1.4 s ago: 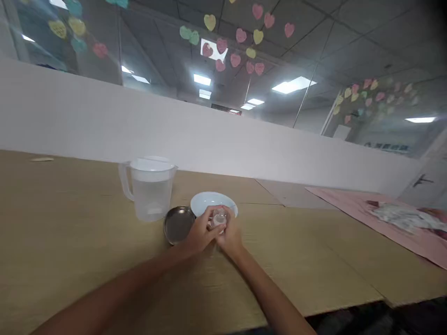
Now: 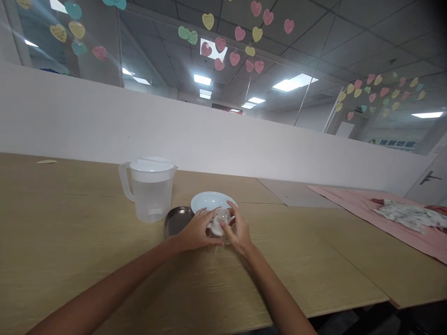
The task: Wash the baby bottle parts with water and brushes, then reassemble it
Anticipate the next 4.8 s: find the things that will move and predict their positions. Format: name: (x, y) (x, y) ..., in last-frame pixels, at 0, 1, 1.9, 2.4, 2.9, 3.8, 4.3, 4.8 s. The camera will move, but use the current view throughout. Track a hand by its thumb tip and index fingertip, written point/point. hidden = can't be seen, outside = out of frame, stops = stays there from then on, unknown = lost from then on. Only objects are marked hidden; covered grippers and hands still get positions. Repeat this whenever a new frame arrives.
clear dome bottle cap: (224, 217) (236, 211) (211, 207) stops
white screw collar ring: (218, 227) (222, 226) (221, 226) (221, 223) (223, 223) (244, 204) (243, 204) (229, 210)
clear nipple with weighted straw: hidden (223, 217) (223, 218) (222, 217) (226, 216) (239, 206) (238, 206) (227, 210)
left hand: (225, 245)/(223, 211) (228, 247)/(226, 221) (228, 246)/(226, 222) unknown
right hand: (220, 223)/(227, 203) (233, 216)/(234, 202) (230, 214)/(221, 220) (216, 226)/(221, 206) (235, 209)/(235, 199) (245, 209)/(244, 197) (242, 207)/(246, 201) (228, 212)/(230, 204)

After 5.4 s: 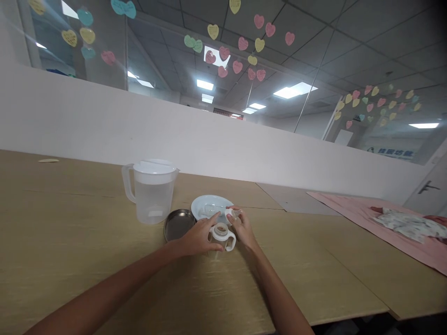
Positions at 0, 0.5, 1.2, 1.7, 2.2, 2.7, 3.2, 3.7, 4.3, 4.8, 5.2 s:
clear plastic pitcher with white lid: (154, 192) (154, 192) (154, 192) (154, 192) (154, 192) (155, 194) (154, 193) (160, 186) (168, 176) stops
white screw collar ring: (229, 215) (230, 217) (228, 219) (207, 211) (207, 220) stops
left hand: (225, 251)/(223, 212) (235, 229)/(235, 207) (231, 225)/(237, 211) (211, 212)/(213, 205) (207, 216)/(207, 222) (159, 160)/(160, 154) (142, 162)/(132, 163) unknown
right hand: (229, 216)/(229, 210) (232, 218)/(230, 208) (236, 219)/(231, 210) (230, 214)/(234, 213) (229, 219)/(225, 218) (239, 210)/(235, 219) (242, 210)/(236, 223) (240, 210)/(235, 224) stops

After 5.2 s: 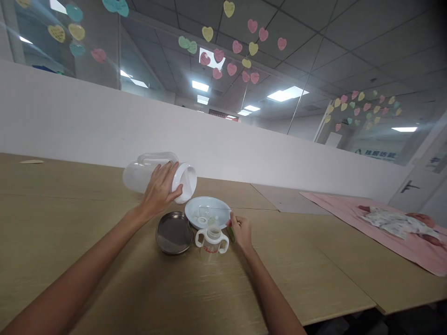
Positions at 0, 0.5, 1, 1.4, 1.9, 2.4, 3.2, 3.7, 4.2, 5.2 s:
clear plastic pitcher with white lid: (161, 178) (169, 183) (186, 195) (190, 196) (190, 194) (191, 194) (155, 188) (148, 192) stops
left hand: (182, 185)/(180, 165) (178, 173)/(171, 155) (203, 199)/(204, 173) (206, 204)/(209, 177) (204, 203)/(208, 174) (205, 204)/(208, 174) (141, 158)/(129, 158) (136, 160)/(119, 164) unknown
right hand: (232, 213)/(227, 227) (231, 213)/(227, 227) (231, 214)/(227, 228) (230, 214)/(227, 228) (230, 214)/(227, 228) (230, 214)/(227, 228) (230, 215)/(226, 228) (230, 215)/(227, 228) (231, 215)/(227, 228) (231, 229)/(232, 230)

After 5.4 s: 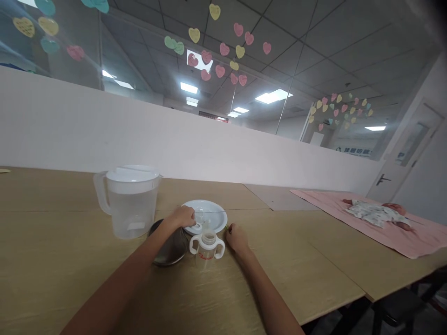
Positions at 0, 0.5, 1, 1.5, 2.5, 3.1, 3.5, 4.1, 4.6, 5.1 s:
clear nipple with weighted straw: (207, 223) (193, 199) (198, 193) (199, 198) (204, 194) (204, 194) (203, 193) stops
yellow sponge brush with green handle: (226, 233) (244, 202) (221, 194) (216, 200) (220, 198) (220, 198) (221, 196) (221, 196) (224, 196) (220, 197)
left hand: (193, 223)/(194, 221) (195, 203)/(198, 194) (202, 196)/(195, 184) (204, 200)/(198, 184) (201, 195)/(202, 182) (200, 195)/(203, 182) (202, 194)/(203, 182) (205, 194)/(205, 182) (205, 191)/(204, 181) (203, 188)/(202, 180)
right hand: (230, 231)/(229, 232) (244, 221)/(240, 222) (234, 219)/(229, 215) (230, 220)/(227, 218) (233, 219)/(230, 215) stops

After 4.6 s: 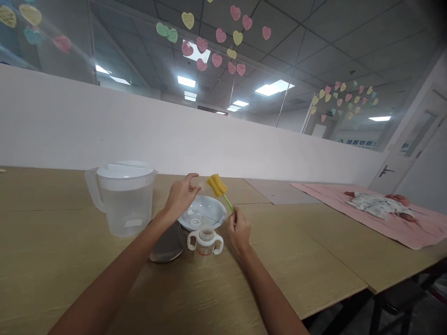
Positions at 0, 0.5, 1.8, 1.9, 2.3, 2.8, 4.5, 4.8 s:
clear nipple with weighted straw: (200, 188) (198, 187) (195, 183) (195, 184) (197, 183) (196, 184) (159, 236) (155, 246)
yellow sponge brush with green handle: (221, 191) (217, 193) (216, 196) (214, 196) (207, 203) (203, 212) (217, 199) (214, 208)
left hand: (201, 186)/(200, 177) (200, 184)/(199, 175) (194, 178)/(192, 174) (197, 179)/(195, 175) (199, 179)/(198, 176) (195, 179)/(194, 175) (179, 216)/(176, 211) (189, 213)/(192, 207)
right hand: (233, 215)/(230, 209) (232, 216)/(229, 210) (233, 218)/(228, 213) (232, 219)/(227, 213) (227, 220)/(222, 216) (228, 224)/(223, 224) (233, 216)/(231, 213) (232, 218)/(229, 218)

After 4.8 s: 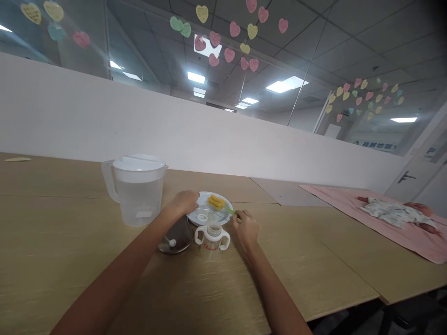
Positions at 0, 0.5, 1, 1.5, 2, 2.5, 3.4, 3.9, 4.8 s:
clear dome bottle cap: (202, 209) (201, 204) (212, 190) (219, 188) (219, 195) (219, 193) (213, 191) (215, 191) (218, 192)
yellow sponge brush with green handle: (221, 205) (217, 203) (219, 196) (226, 196) (227, 200) (226, 199) (220, 199) (223, 198) (224, 199)
left hand: (197, 207)/(199, 202) (201, 207)/(204, 201) (212, 193)/(219, 180) (221, 193)/(224, 178) (216, 208)/(228, 182) (217, 206)/(228, 183) (213, 200)/(220, 182) (214, 201)/(222, 182) (216, 202)/(226, 183)
right hand: (239, 215)/(235, 215) (239, 215)/(233, 215) (237, 213)/(235, 212) (239, 215)/(239, 213) (240, 217)/(238, 216) (240, 218)/(235, 221) (230, 215)/(233, 217) (232, 215)/(233, 214) (235, 213)/(233, 225)

